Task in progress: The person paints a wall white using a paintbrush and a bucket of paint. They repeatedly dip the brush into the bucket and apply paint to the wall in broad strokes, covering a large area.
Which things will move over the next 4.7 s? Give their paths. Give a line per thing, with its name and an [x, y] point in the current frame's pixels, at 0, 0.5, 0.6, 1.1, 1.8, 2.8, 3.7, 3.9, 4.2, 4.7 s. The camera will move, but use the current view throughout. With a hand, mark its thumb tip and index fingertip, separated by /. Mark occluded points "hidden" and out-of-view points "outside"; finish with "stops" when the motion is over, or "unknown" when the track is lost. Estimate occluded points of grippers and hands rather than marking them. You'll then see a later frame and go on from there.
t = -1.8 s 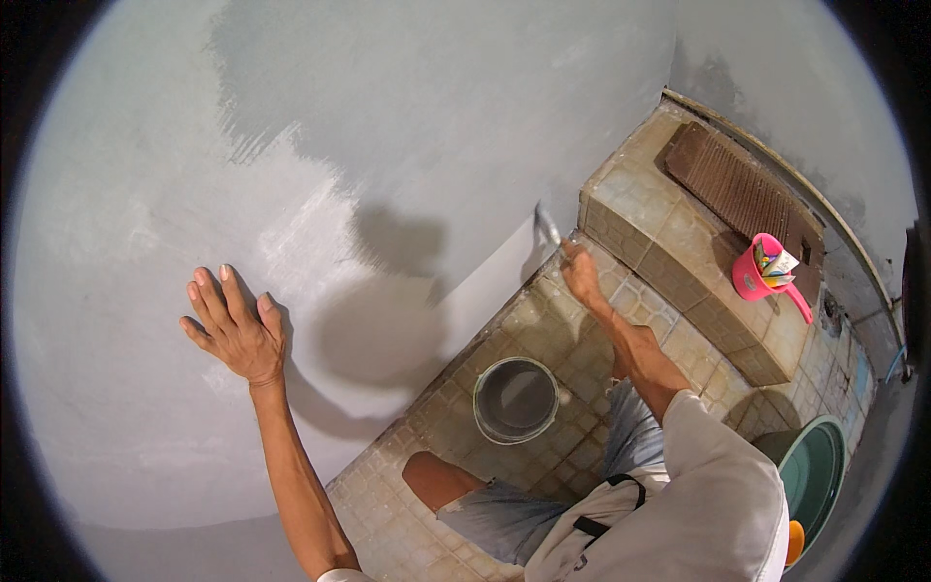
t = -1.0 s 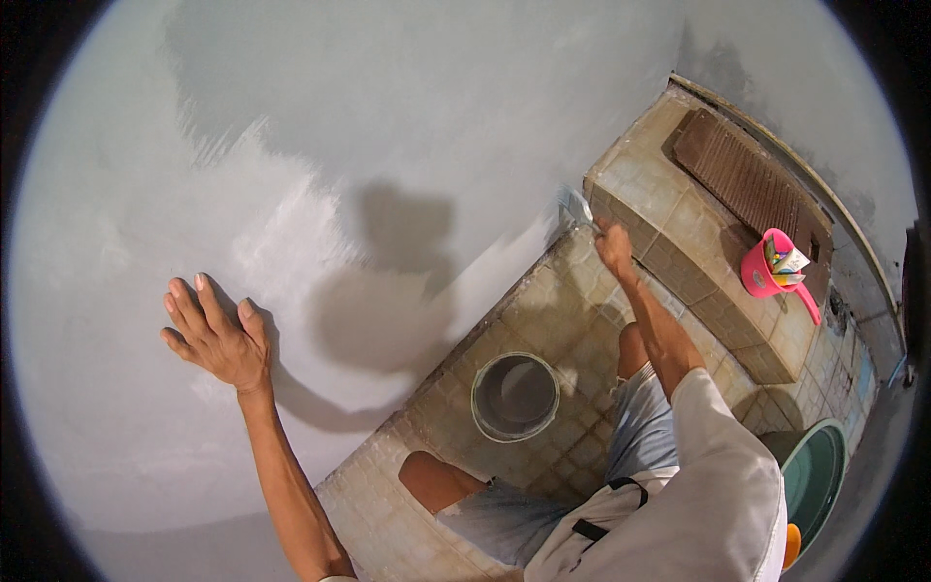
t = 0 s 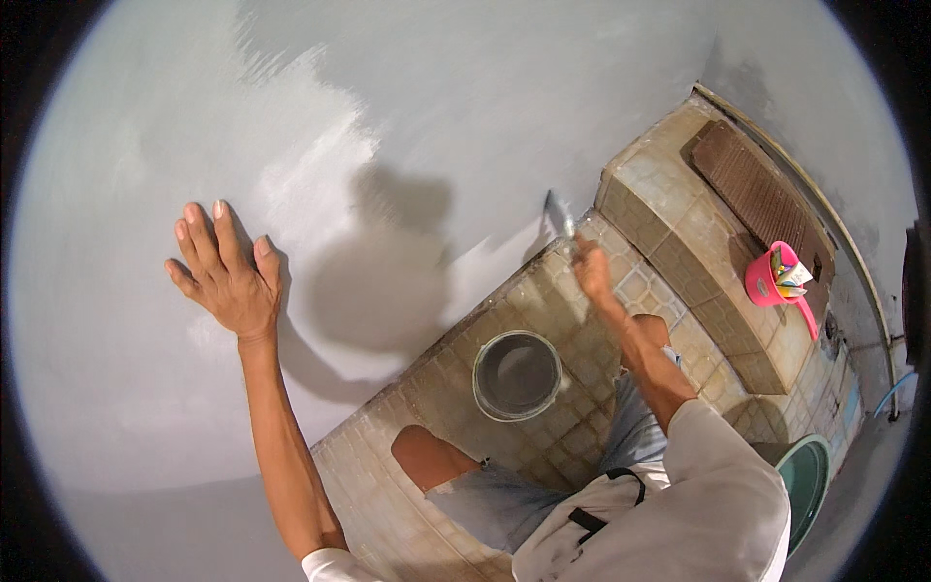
paintbrush: [563, 221] [470, 287] [497, 260] [463, 286] [583, 207] [576, 223] [582, 222] [528, 248] [536, 250] [570, 234]
right hand: [564, 259]/[561, 233] [501, 311]/[489, 291] [525, 283]/[514, 265] [493, 321]/[483, 292] [582, 243]/[585, 220] [579, 255]/[582, 232] [589, 253]/[586, 230] [545, 289]/[540, 258] [567, 273]/[550, 252] [576, 263]/[576, 243]

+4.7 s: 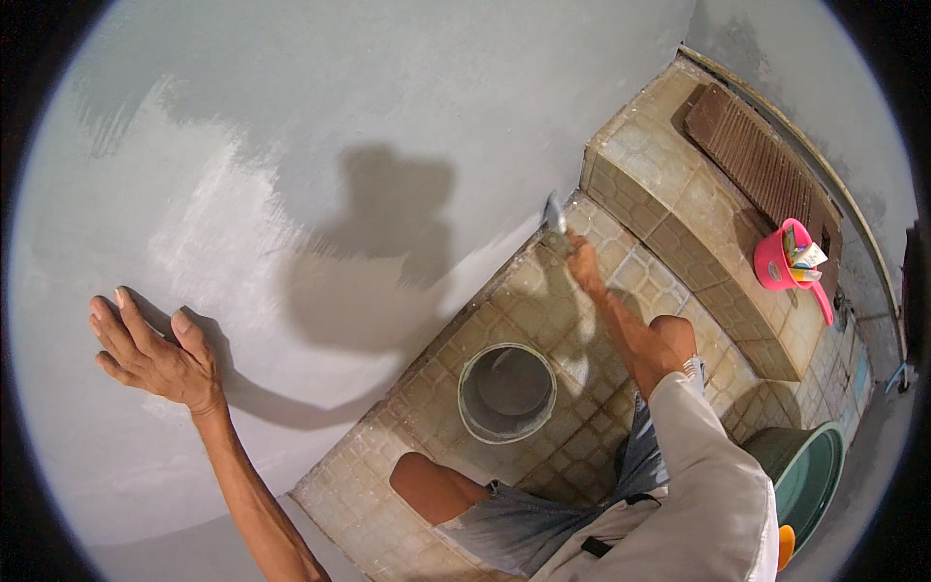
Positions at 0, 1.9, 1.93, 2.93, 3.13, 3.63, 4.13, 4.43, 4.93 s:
paintbrush: [557, 220] [519, 382] [523, 384] [519, 406] [513, 424] [524, 423] [495, 298] [503, 271] [475, 308]
left hand: [178, 310]/[123, 287] [176, 308]/[120, 271] [184, 312]/[125, 269] [186, 289]/[147, 255] [187, 288]/[149, 250] [177, 295]/[142, 258] [175, 292]/[140, 254] [175, 293]/[131, 262] [178, 292]/[131, 265]
right hand: [566, 252]/[565, 229] [543, 389]/[535, 383] [546, 390]/[537, 385] [536, 405]/[534, 401] [528, 427]/[531, 422] [552, 438]/[548, 430] [524, 320]/[524, 303] [526, 288]/[528, 272] [497, 332]/[493, 316]

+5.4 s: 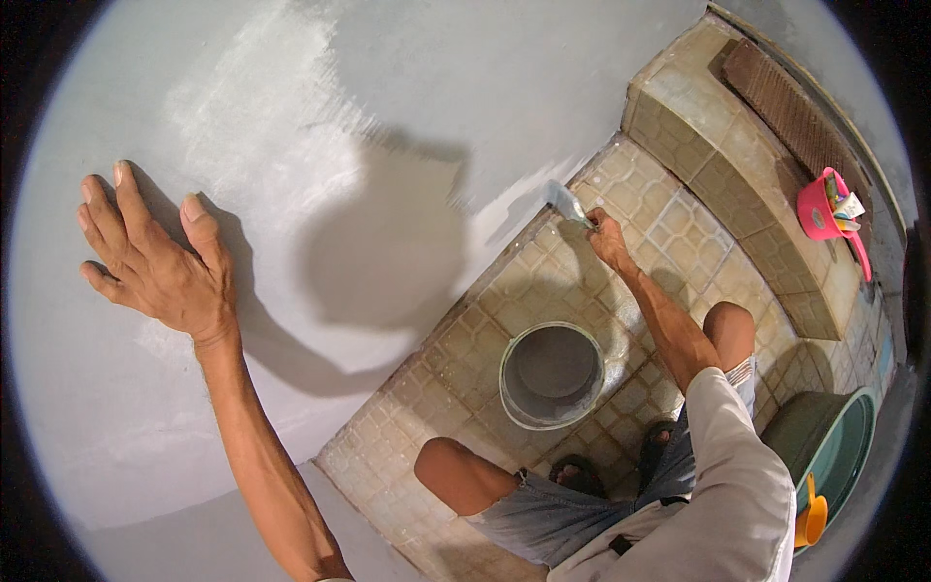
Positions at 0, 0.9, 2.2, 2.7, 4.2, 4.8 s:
paintbrush: [569, 205] [571, 186] [508, 225] [567, 179] [603, 163] [581, 191]
right hand: [588, 233]/[587, 217] [588, 219]/[587, 201] [549, 256]/[542, 233] [582, 219]/[582, 194] [622, 191]/[619, 174] [605, 216]/[602, 198]

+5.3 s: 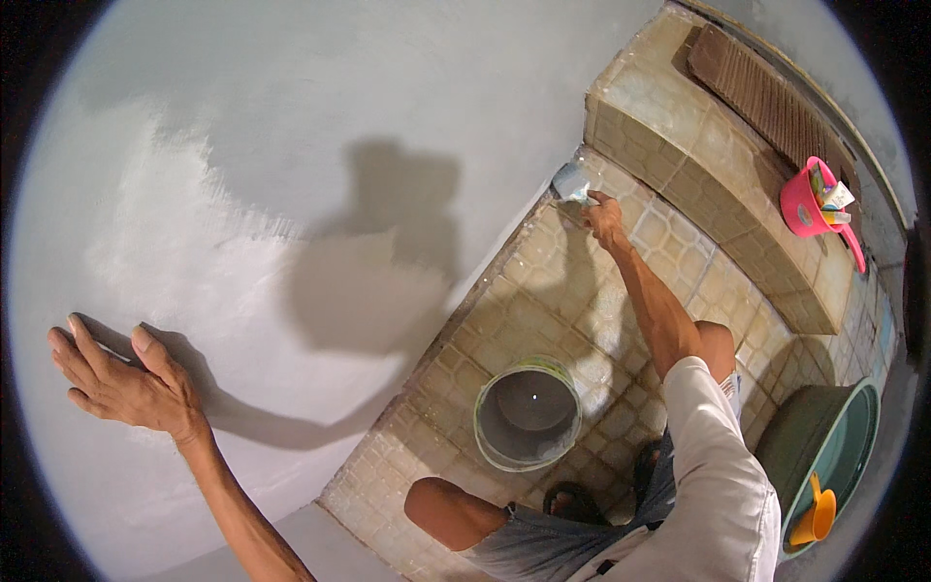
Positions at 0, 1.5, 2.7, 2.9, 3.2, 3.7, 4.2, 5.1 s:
paintbrush: [575, 188] [516, 255] [561, 202] [528, 240] [507, 275] [576, 187] [564, 186] [576, 197]
right hand: [583, 212]/[586, 192] [543, 268]/[535, 252] [583, 228]/[581, 213] [537, 268]/[536, 254] [541, 285]/[533, 273] [585, 216]/[586, 202] [573, 206]/[576, 199] [589, 231]/[591, 212]

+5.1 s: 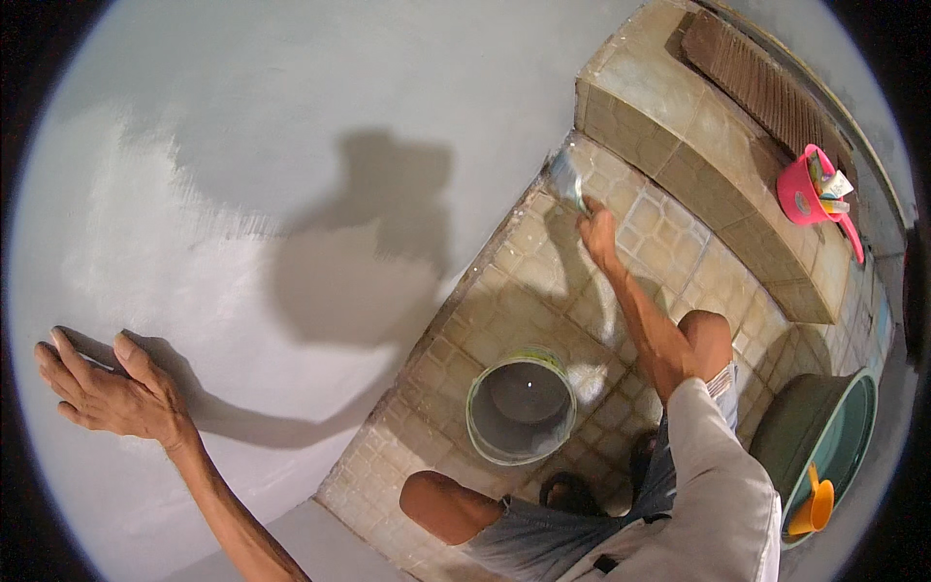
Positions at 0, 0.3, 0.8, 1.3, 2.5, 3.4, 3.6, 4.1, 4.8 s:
paintbrush: [567, 183] [558, 169] [547, 181] [571, 148] [581, 125] [580, 75] [531, 111] [593, 55] [592, 46]
right hand: [582, 218]/[583, 199] [570, 196]/[568, 179] [567, 205]/[560, 191] [581, 178]/[581, 156] [602, 165]/[596, 139] [620, 105]/[602, 81] [588, 142]/[560, 116] [632, 75]/[619, 57] [636, 70]/[625, 51]

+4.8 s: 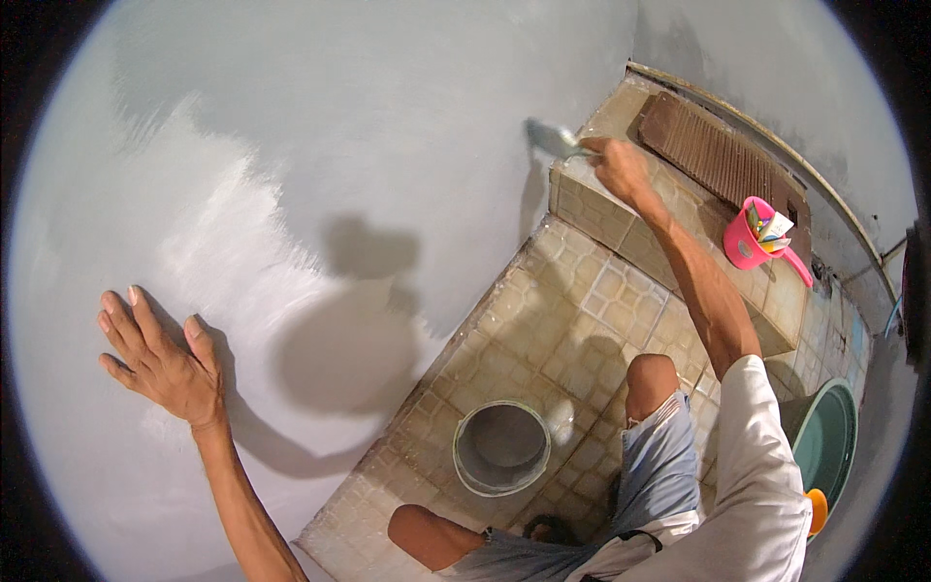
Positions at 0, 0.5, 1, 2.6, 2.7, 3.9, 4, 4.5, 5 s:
paintbrush: [557, 143] [577, 284] [609, 125] [612, 190] [631, 199] [523, 430] [510, 425] [509, 423] [505, 432]
left hand: [185, 314]/[134, 285] [186, 313]/[137, 283] [188, 312]/[131, 295] [197, 316]/[142, 293] [199, 313]/[146, 289] [460, 460]/[451, 454] [471, 462]/[469, 455] stops
right hand: [591, 160]/[583, 144] [607, 326]/[599, 289] [613, 146]/[614, 133] [661, 228]/[648, 211] [677, 242]/[663, 222] [538, 431]/[532, 418] [518, 430]/[514, 416] [507, 426]/[504, 413] [506, 450]/[501, 432]

